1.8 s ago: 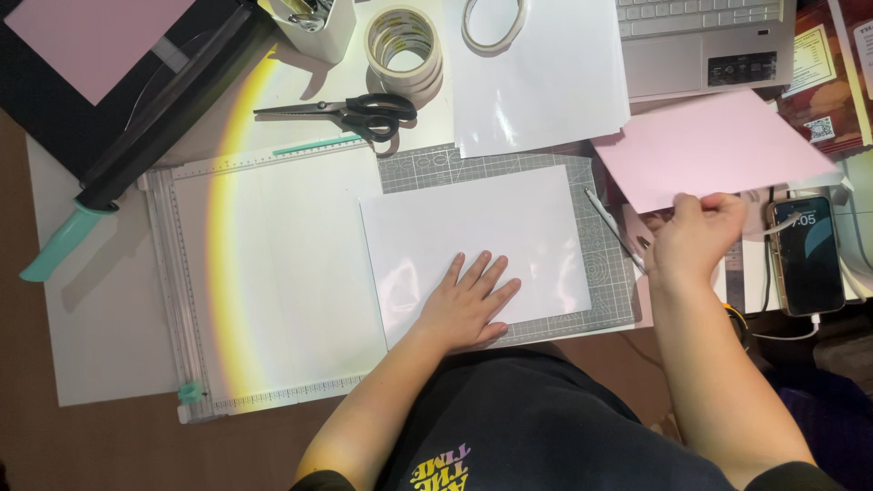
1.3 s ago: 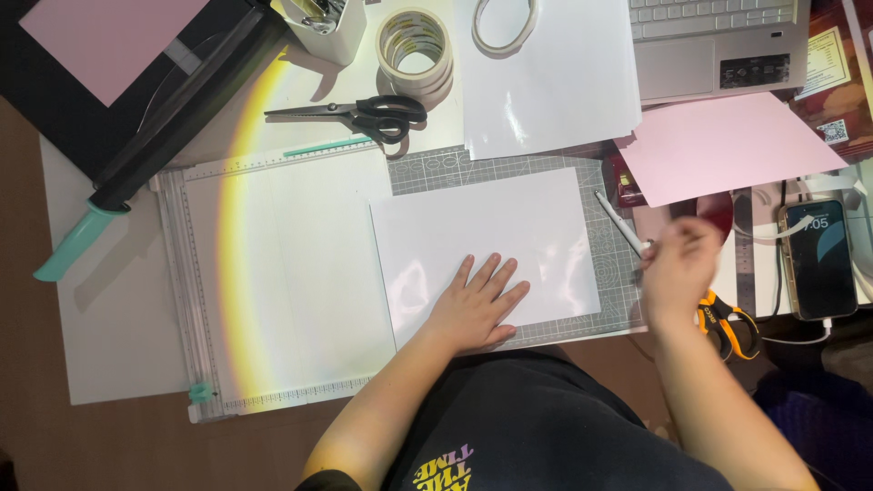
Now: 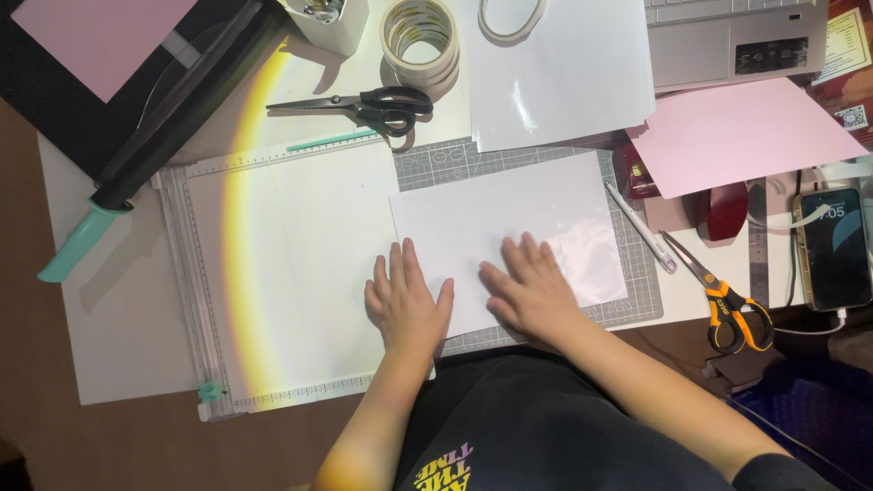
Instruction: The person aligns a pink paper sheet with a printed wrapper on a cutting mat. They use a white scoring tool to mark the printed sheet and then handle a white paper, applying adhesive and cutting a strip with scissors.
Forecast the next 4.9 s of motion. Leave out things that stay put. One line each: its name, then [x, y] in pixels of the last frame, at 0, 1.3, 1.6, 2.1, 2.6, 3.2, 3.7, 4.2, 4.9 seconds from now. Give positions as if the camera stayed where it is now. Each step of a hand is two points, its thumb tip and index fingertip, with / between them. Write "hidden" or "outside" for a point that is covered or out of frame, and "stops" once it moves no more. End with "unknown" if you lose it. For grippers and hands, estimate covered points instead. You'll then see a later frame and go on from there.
glossy wrapper sheet, white with red printed side: [507, 245] [525, 242] [532, 243] [486, 255] [515, 228] [487, 251] [482, 252] [487, 244] [460, 248]
left hand: [448, 283]/[407, 243] [453, 257]/[440, 227] [494, 262]/[437, 227] [417, 237]/[425, 202] [429, 142]/[398, 98] [414, 225]/[429, 186] [497, 284]/[509, 229] [521, 275]/[514, 226] [506, 243]/[493, 197]
right hand: [484, 299]/[477, 263] [482, 300]/[473, 267] [503, 282]/[493, 268] [517, 212]/[525, 158] [572, 222]/[571, 205] [593, 247]/[589, 244] [594, 258]/[602, 251] [604, 237]/[595, 230] [510, 236]/[518, 196]

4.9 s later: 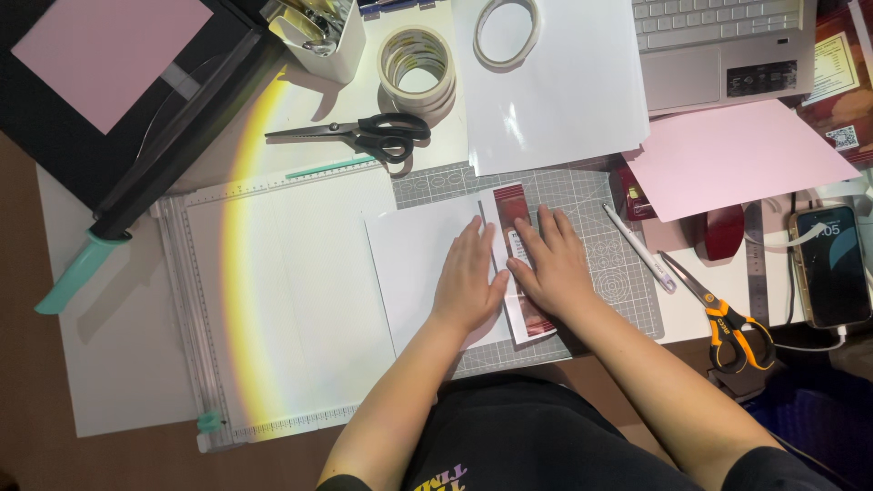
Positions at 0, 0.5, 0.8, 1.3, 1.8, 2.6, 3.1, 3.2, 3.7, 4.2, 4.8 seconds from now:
left hand: [507, 269]/[493, 223] [506, 270]/[504, 230] [517, 275]/[518, 240] [519, 283]/[528, 247] [515, 282]/[518, 248] [520, 283]/[525, 246] [516, 281]/[514, 241] [516, 281]/[514, 242] [517, 280]/[511, 230] stops
right hand: [511, 260]/[518, 220] [534, 250]/[527, 228] [530, 252]/[525, 229] [536, 256]/[535, 234] [533, 312]/[534, 286] [528, 277]/[527, 252] [531, 273]/[527, 248] [531, 271]/[528, 247] [520, 228]/[514, 206] [520, 228]/[509, 211] [521, 229]/[509, 204]

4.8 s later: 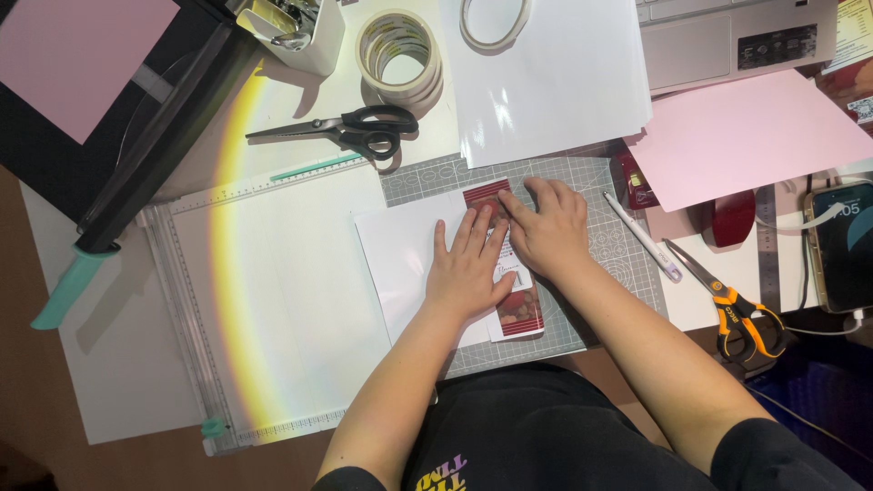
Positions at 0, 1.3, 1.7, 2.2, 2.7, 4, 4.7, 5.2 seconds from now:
left hand: [511, 272]/[504, 221] [512, 275]/[505, 221] [523, 287]/[508, 221] [522, 286]/[524, 233] [534, 294]/[525, 233] [521, 272]/[499, 219] stops
right hand: [515, 221]/[502, 195] [544, 256]/[531, 229] [527, 321]/[545, 259] [538, 316]/[550, 273] [537, 323]/[551, 275] [513, 184]/[538, 185] [549, 330]/[573, 322] [540, 319]/[565, 311]

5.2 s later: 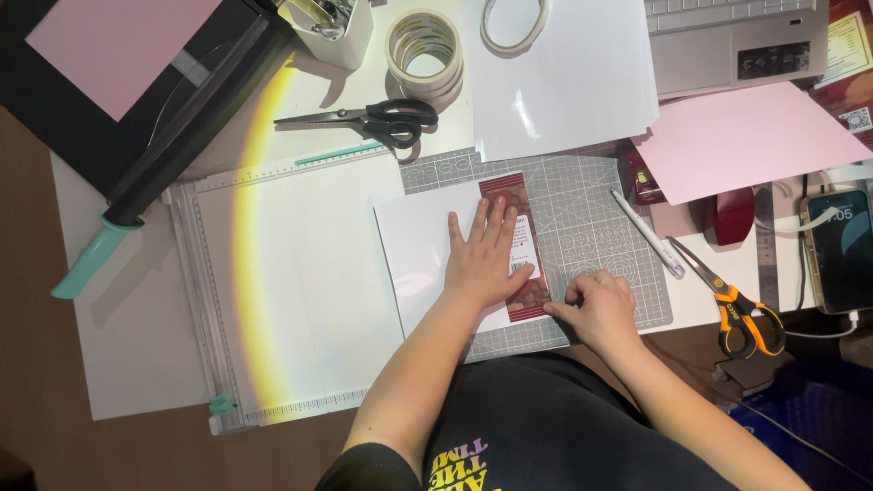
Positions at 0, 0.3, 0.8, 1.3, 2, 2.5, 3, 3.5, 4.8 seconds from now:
glossy wrapper sheet, white with red printed side: [464, 259] [464, 258] [463, 259] [463, 257] [460, 257] [463, 264] [501, 250] [523, 247] [527, 245]
left hand: [531, 264]/[513, 211] [532, 266]/[512, 209] [528, 264]/[511, 208] [520, 257]/[511, 208] [501, 244]/[486, 194] [422, 295]/[380, 266] [442, 264]/[415, 231] [524, 274]/[520, 233] [491, 230]/[480, 194]
right hand: [548, 311]/[573, 304] [541, 272]/[564, 277] [523, 171]/[541, 181] [542, 257]/[564, 267] [508, 259]/[500, 243] [514, 260]/[511, 236] [490, 280]/[479, 253] [528, 249]/[517, 229] [519, 235]/[516, 214]

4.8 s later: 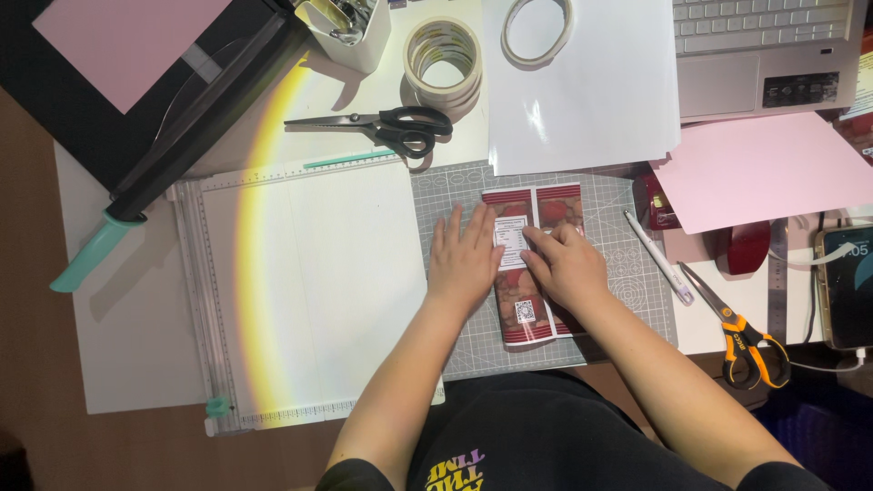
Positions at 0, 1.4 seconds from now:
left hand: [502, 246]/[492, 209] [482, 205]/[470, 177]

